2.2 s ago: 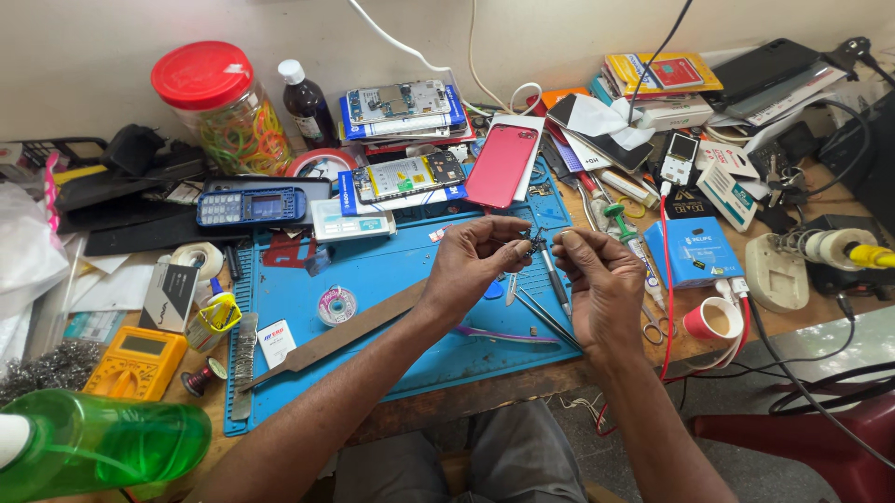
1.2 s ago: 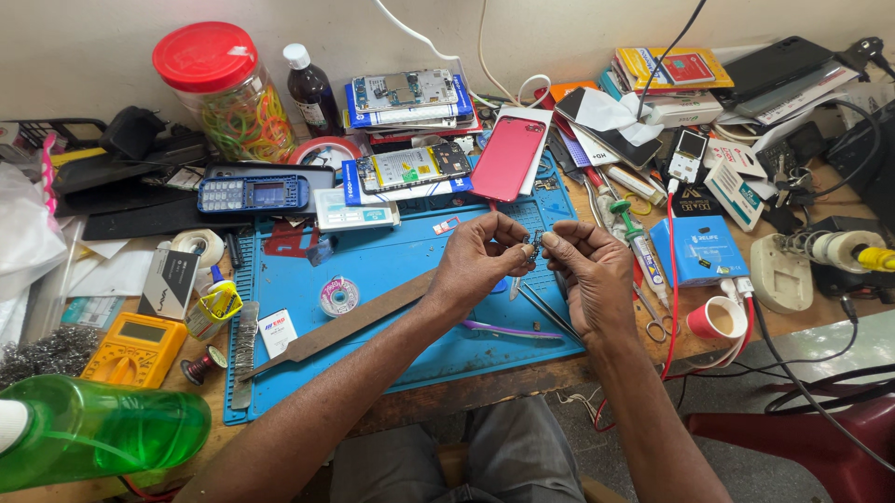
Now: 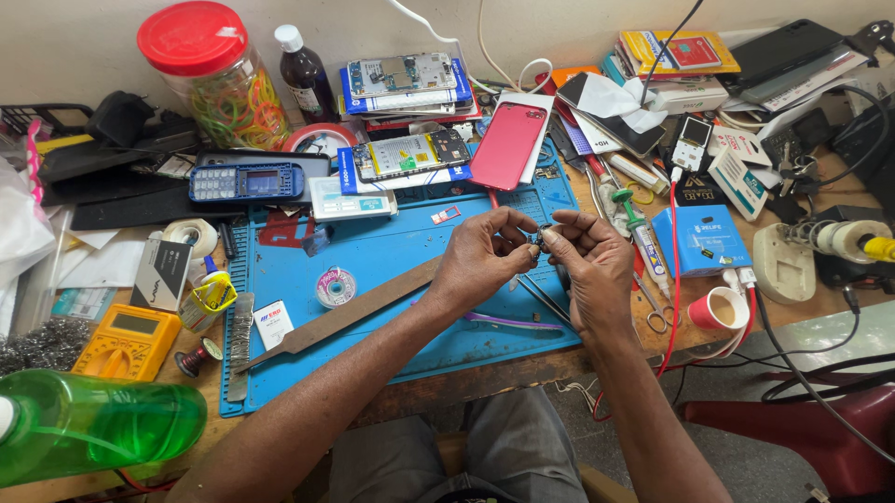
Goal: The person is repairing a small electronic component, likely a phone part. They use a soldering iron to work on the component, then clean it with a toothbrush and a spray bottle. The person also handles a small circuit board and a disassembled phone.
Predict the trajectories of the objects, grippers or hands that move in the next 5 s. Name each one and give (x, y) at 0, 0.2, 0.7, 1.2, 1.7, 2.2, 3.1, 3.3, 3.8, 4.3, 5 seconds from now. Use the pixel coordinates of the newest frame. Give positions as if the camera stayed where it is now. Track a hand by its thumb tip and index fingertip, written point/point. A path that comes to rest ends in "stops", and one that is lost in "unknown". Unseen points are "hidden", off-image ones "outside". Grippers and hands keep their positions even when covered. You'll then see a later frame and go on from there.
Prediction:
small blue circuit board: (537, 239) (536, 240) (537, 241) (541, 235) (527, 222) (528, 235) (527, 243) (528, 244) (531, 245) stops
left hand: (535, 250)/(535, 233) (536, 252)/(535, 235) (536, 252)/(535, 236) (531, 243)/(532, 234) (521, 218)/(522, 222) (522, 225)/(519, 235) (524, 232)/(521, 240) (524, 232)/(520, 240) (528, 234)/(525, 243) stops
right hand: (547, 236)/(556, 216) (547, 237)/(556, 217) (548, 238)/(559, 218) (559, 235)/(573, 213) (556, 246)/(567, 220) (536, 249)/(546, 216) (533, 254)/(541, 224) (538, 249)/(543, 224) (538, 253)/(546, 226) (544, 254)/(553, 225) (547, 254)/(550, 223)

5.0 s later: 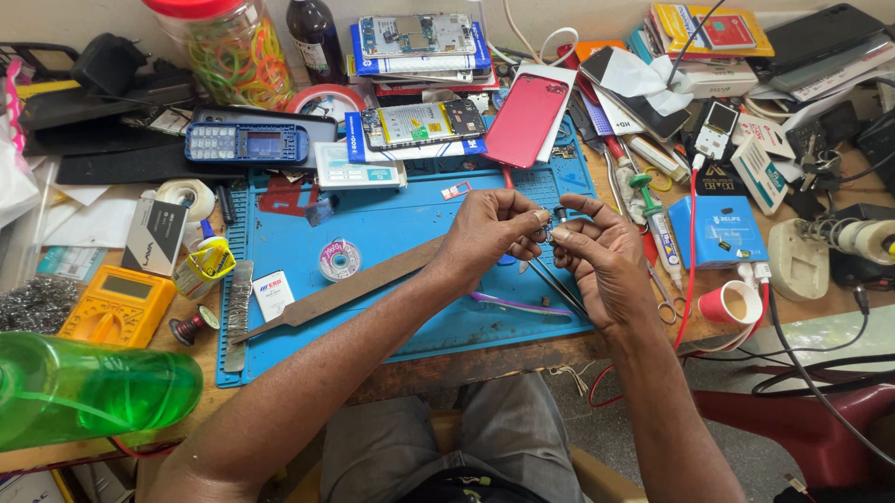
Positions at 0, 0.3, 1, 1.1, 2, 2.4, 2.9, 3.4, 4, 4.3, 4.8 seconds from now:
left hand: (544, 214)/(541, 222) (543, 214)/(539, 223) (544, 216)/(540, 225) (544, 216)/(540, 225) (549, 214)/(549, 218) (549, 213)/(545, 219) (548, 213)/(544, 221) (549, 215)/(547, 222) (556, 210)/(554, 217) (553, 209)/(552, 204) (546, 215)/(541, 212)
right hand: (559, 233)/(563, 201) (556, 234)/(564, 201) (555, 238)/(566, 200) (553, 238)/(566, 200) (558, 236)/(575, 205) (555, 236)/(573, 204) (556, 235)/(572, 204) (558, 236)/(572, 208) (566, 228)/(584, 203) (567, 224)/(587, 198) (565, 219)/(587, 189)

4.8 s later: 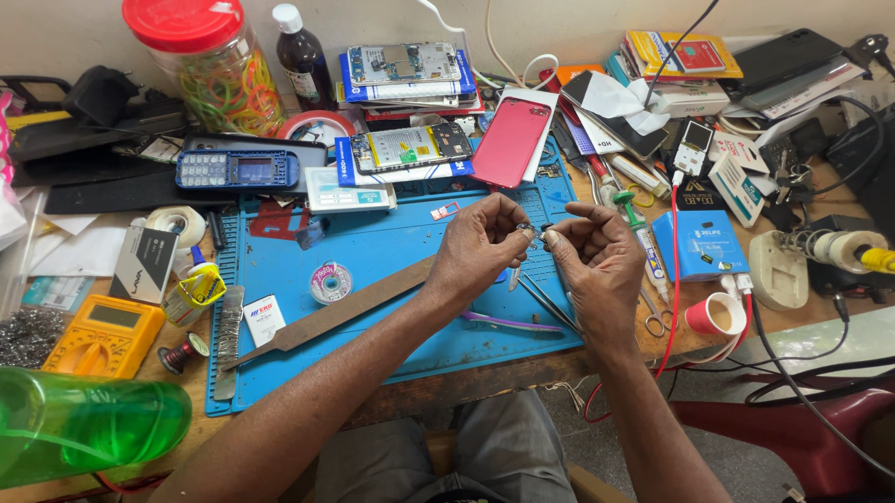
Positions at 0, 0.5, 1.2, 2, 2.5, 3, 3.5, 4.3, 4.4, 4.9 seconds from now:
small blue circuit board: (530, 232) (541, 236) (547, 226) (554, 233) (551, 234) (549, 235) (540, 237) (550, 236) (549, 236) (508, 207)
left hand: (530, 233)/(526, 229) (536, 235)/(530, 236) (535, 225)/(534, 225) (547, 242)/(547, 234) (541, 233)/(542, 234) (536, 235)/(536, 237) (538, 236)/(537, 238) (552, 253)/(554, 226) (551, 256)/(551, 230) (514, 225)/(518, 197)
right hand: (549, 236)/(568, 207) (563, 238)/(572, 214) (559, 258)/(570, 240) (559, 244)/(562, 237) (565, 249)/(559, 234) (554, 252)/(566, 225) (548, 251)/(554, 231) (566, 250)/(574, 227) (567, 252)/(576, 230) (546, 302)/(550, 271)

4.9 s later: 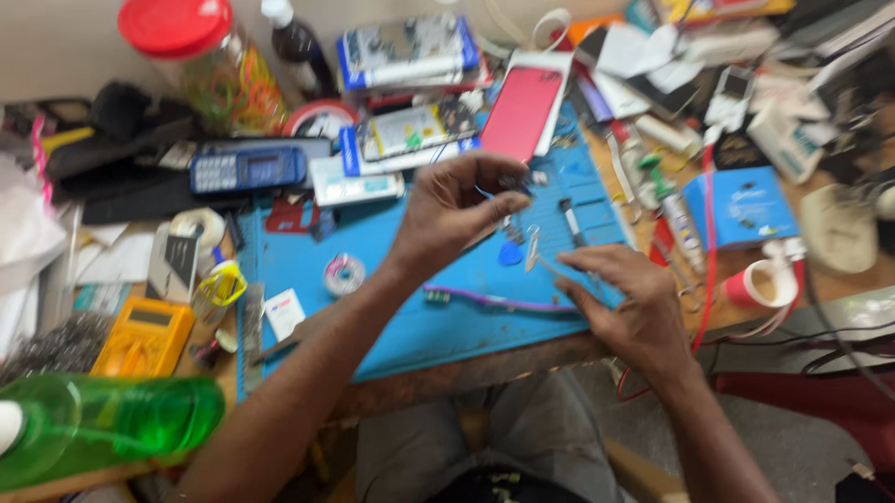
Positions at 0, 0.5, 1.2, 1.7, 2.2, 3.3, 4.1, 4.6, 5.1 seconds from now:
small blue circuit board: (513, 186) (447, 234) (444, 183) (445, 194) stops
purple and mint toothbrush: (506, 303) (569, 225) (574, 211) stops
left hand: (520, 204)/(523, 174) (439, 249)/(440, 225) (439, 184)/(435, 169) (441, 188)/(441, 173) stops
right hand: (560, 281)/(563, 249) (586, 246)/(580, 221) (461, 182)/(451, 152) (459, 186)/(450, 165) (470, 173)/(459, 154) (458, 177)/(462, 176) (465, 166)/(467, 174) (460, 179)/(462, 176) (460, 181)/(460, 174)

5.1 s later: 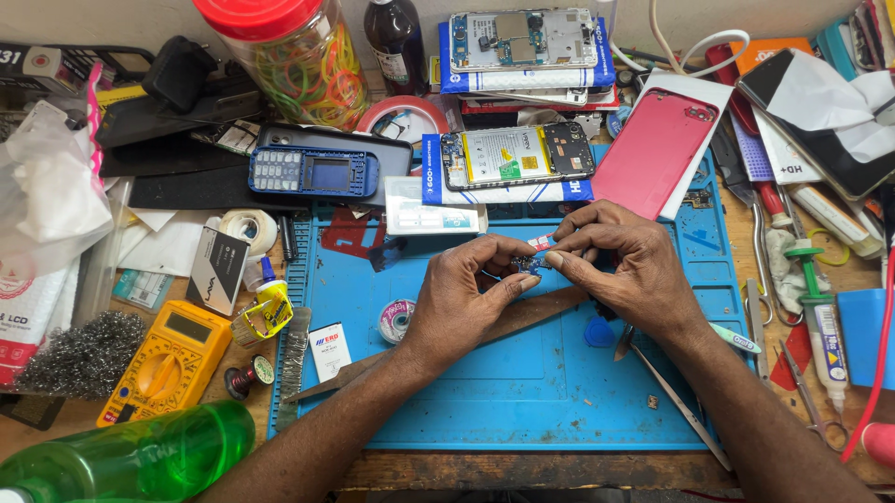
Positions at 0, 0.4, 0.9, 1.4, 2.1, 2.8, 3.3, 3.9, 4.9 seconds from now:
small blue circuit board: (529, 261) (530, 262) (530, 261) (529, 265) (534, 263) (526, 282) stops
opened smartphone with yellow-edged battery: (516, 155) (516, 155) (516, 155) (516, 155) (516, 155) (529, 170) (511, 203) (490, 209) (474, 227)
left hand: (537, 281)/(536, 255) (535, 282)/(534, 256) (537, 283)/(536, 255) (536, 287)/(535, 257) (517, 268)/(506, 213) (483, 224)/(448, 118) (488, 252)/(470, 162) (482, 257)/(461, 196) (483, 259)/(465, 193)
right hand: (554, 265)/(555, 252) (555, 264)/(556, 253) (551, 261)/(553, 251) (550, 262)/(552, 250) (555, 266)/(552, 260) (578, 277)/(573, 252) (528, 215)/(524, 200) (481, 207)/(486, 199) (477, 190)/(491, 182)

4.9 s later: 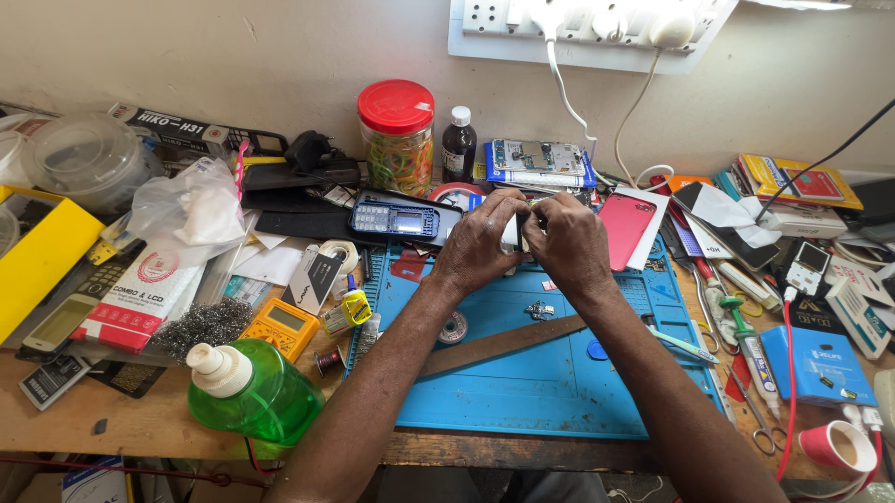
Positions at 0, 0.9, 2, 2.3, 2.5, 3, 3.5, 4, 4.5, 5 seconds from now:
small dark circuit board: hidden (524, 203) (536, 210) (533, 215) (522, 224) (534, 228) (541, 253) (529, 229) (530, 231) (525, 224)
left hand: (529, 260)/(526, 211) (525, 257)/(523, 188) (511, 260)/(504, 211) (521, 221)/(518, 213) (517, 217)/(522, 208) (531, 227)/(538, 209) (534, 250)/(543, 240) (523, 229)/(520, 220) stops
right hand: (529, 215)/(536, 213) (532, 215)/(536, 209) (542, 218)/(538, 213) (533, 230)/(532, 216) (528, 233)/(526, 219) (542, 237)/(538, 223) (544, 245)/(541, 235) (538, 243)/(539, 233) (541, 243)/(539, 239) (534, 284)/(532, 278)

